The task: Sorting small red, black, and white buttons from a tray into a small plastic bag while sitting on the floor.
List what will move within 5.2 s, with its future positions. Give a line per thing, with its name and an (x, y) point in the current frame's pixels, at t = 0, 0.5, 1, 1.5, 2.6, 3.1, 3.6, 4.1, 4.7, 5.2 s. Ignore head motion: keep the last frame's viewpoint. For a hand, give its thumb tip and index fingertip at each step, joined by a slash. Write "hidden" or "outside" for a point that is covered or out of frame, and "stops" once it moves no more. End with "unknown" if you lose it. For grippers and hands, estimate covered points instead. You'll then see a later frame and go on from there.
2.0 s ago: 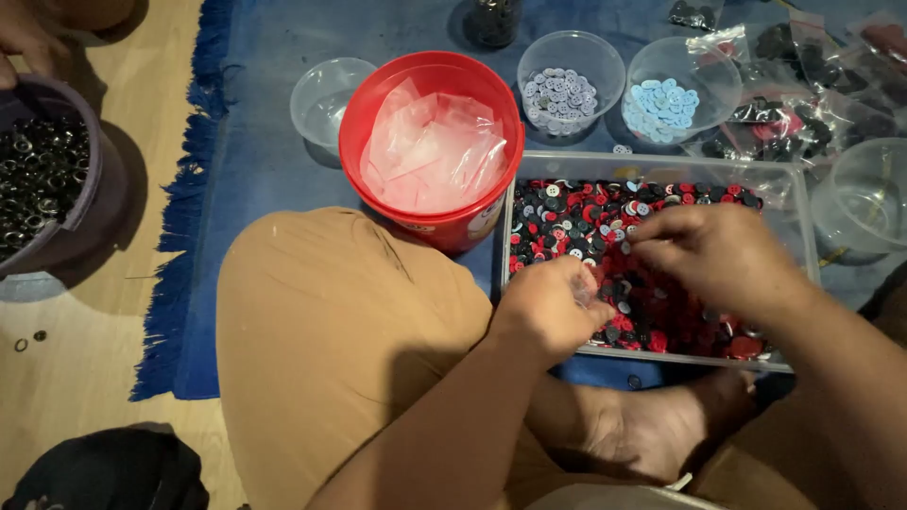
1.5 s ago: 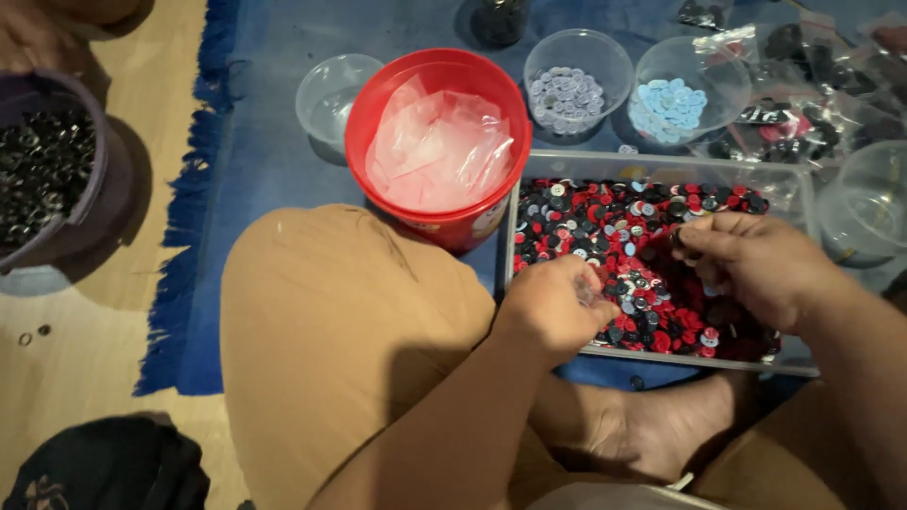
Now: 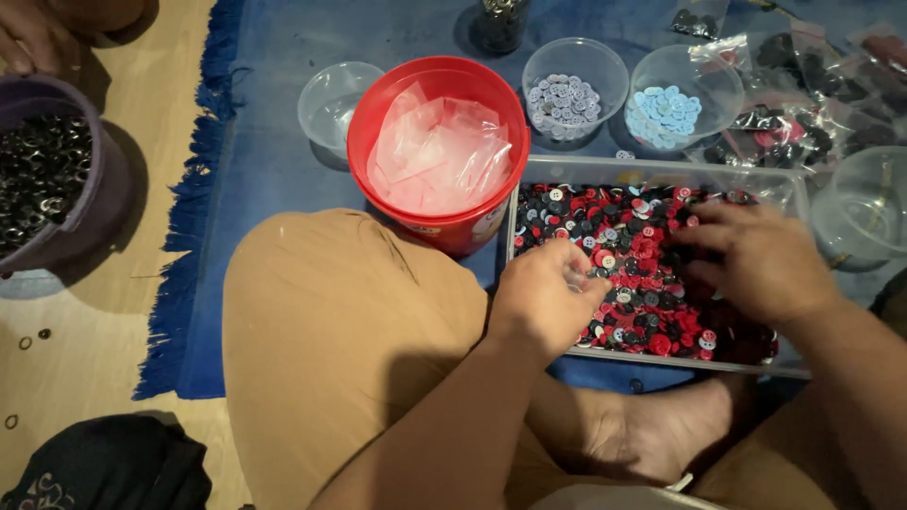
small clear zip bag: (578, 278) (581, 283) (582, 285) (584, 289) (588, 290) (596, 294) (585, 286) (602, 278) (622, 268) (610, 286)
left hand: (599, 287)/(580, 283) (600, 295)/(585, 290) (599, 301)/(584, 293) (602, 303)/(584, 297) (603, 301)/(587, 291) (608, 311)/(592, 292) (594, 307)/(582, 285) (596, 294)/(587, 275) (616, 283)/(618, 264) (600, 278)/(599, 283)
right hand: (702, 270)/(682, 234) (639, 285)/(627, 264) (697, 248)/(677, 238) (697, 248)/(676, 234) (659, 226)/(650, 234) (612, 279)/(606, 287) (595, 289)/(597, 282) (599, 288)/(589, 291) (648, 236)/(642, 206) (636, 282)/(619, 260)

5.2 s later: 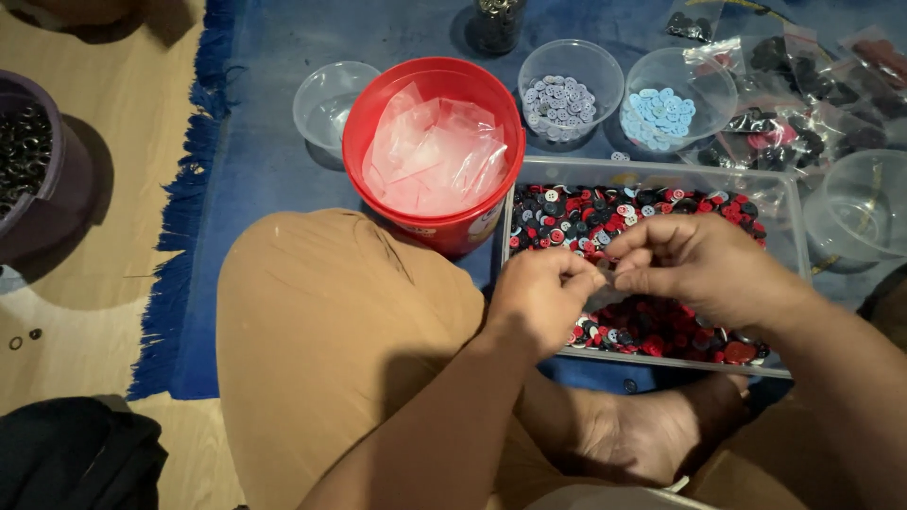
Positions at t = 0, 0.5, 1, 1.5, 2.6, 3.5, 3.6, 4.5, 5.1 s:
small clear zip bag: (602, 288) (602, 286) (601, 305) (740, 155) hidden hidden hidden hidden hidden
small clear zip bag: hidden hidden hidden hidden (597, 207) (625, 247) (630, 247) (606, 282) (576, 294)
left hand: (592, 280)/(592, 285) (589, 274)/(589, 273) (597, 287)/(594, 295) (595, 183)/(600, 193) (586, 199)/(600, 182) (580, 251)/(579, 242) (587, 250)/(584, 245) (563, 274)/(565, 263) (559, 284)/(554, 285)
right hand: (629, 284)/(612, 262) (641, 277)/(628, 253) (627, 283)/(611, 261) (790, 151)/(796, 134) (605, 231)/(579, 206) (667, 229)/(652, 225) (669, 232)/(653, 226) (610, 293)/(592, 276) (589, 286)/(582, 279)

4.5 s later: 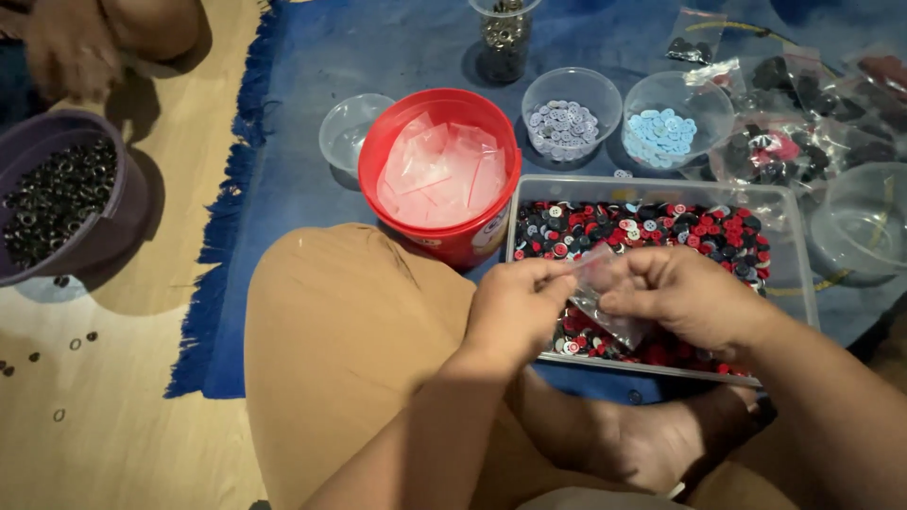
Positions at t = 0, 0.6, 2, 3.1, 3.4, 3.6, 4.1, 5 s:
small clear zip bag: (607, 295) (576, 306) (559, 282) (579, 305) (583, 307) (572, 306) stops
left hand: (563, 287)/(567, 277) (561, 297)/(556, 298) (575, 291)/(562, 266) (580, 334)/(578, 290) (578, 336)/(576, 295) (579, 332)/(574, 299) stops
right hand: (611, 306)/(594, 290) (587, 298)/(580, 291) (558, 350)/(560, 312) (661, 306)/(667, 306) (620, 300)/(603, 293) (592, 309)/(574, 299) (639, 311)/(613, 307) (644, 274)/(631, 271)

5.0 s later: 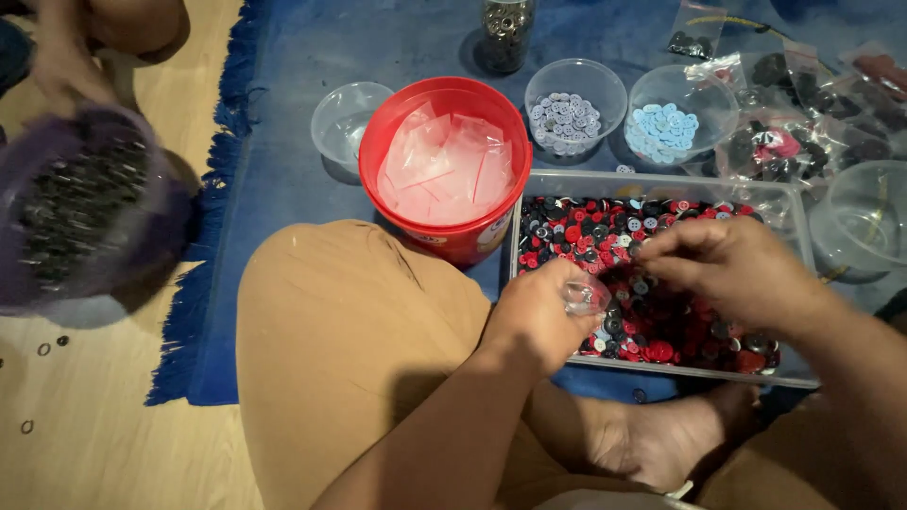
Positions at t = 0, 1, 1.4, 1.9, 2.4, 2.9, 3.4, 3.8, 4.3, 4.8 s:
small clear zip bag: (584, 296) (592, 309) (588, 307) (589, 309) (576, 312) (588, 306) (594, 314) (582, 291) (585, 301) (587, 307)
left hand: (590, 323)/(584, 291) (588, 339)/(588, 300) (586, 336)/(584, 300) (586, 335)/(585, 304) (580, 339)/(580, 306) (587, 330)/(588, 303) (587, 339)/(586, 309) (589, 315)/(581, 283) (584, 328)/(581, 294) (586, 332)/(585, 300)
right hand: (657, 269)/(642, 266) (648, 295)/(650, 308) (640, 285)/(642, 276) (654, 275)/(641, 276) (578, 323)/(569, 322) (700, 292)/(694, 277) (625, 300)/(611, 294) (641, 286)/(628, 273) (660, 276)/(646, 278) (667, 273)/(656, 283)

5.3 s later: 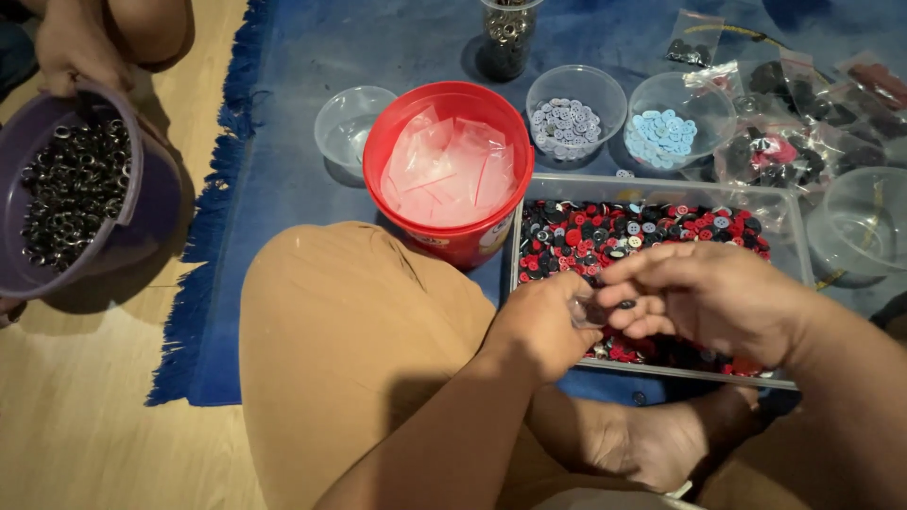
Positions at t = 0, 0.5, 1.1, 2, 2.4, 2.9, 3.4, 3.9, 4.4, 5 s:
right hand: (648, 276)/(608, 278) (636, 294)/(629, 272) (632, 315)/(622, 261) (702, 271)/(700, 259) (704, 275)/(700, 261) (696, 245)/(692, 237) (688, 262)/(677, 264) (605, 314)/(592, 310) (679, 242)/(681, 231) (683, 235)/(681, 246)

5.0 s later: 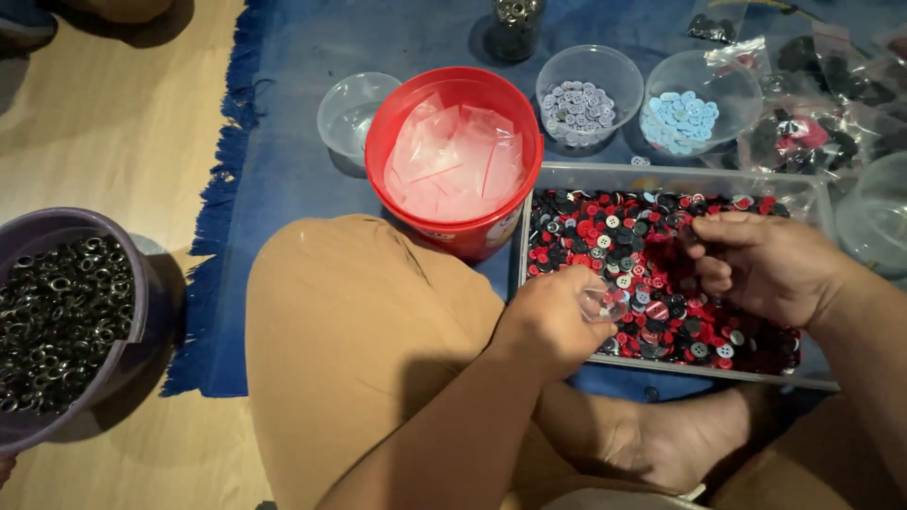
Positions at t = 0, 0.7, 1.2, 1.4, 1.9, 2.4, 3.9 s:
right hand: (703, 224)/(701, 236) (650, 269)/(645, 278) (617, 300)/(595, 291) (724, 298)/(733, 254) (626, 326)/(605, 330) (716, 263)/(692, 235) (607, 320)/(596, 314)

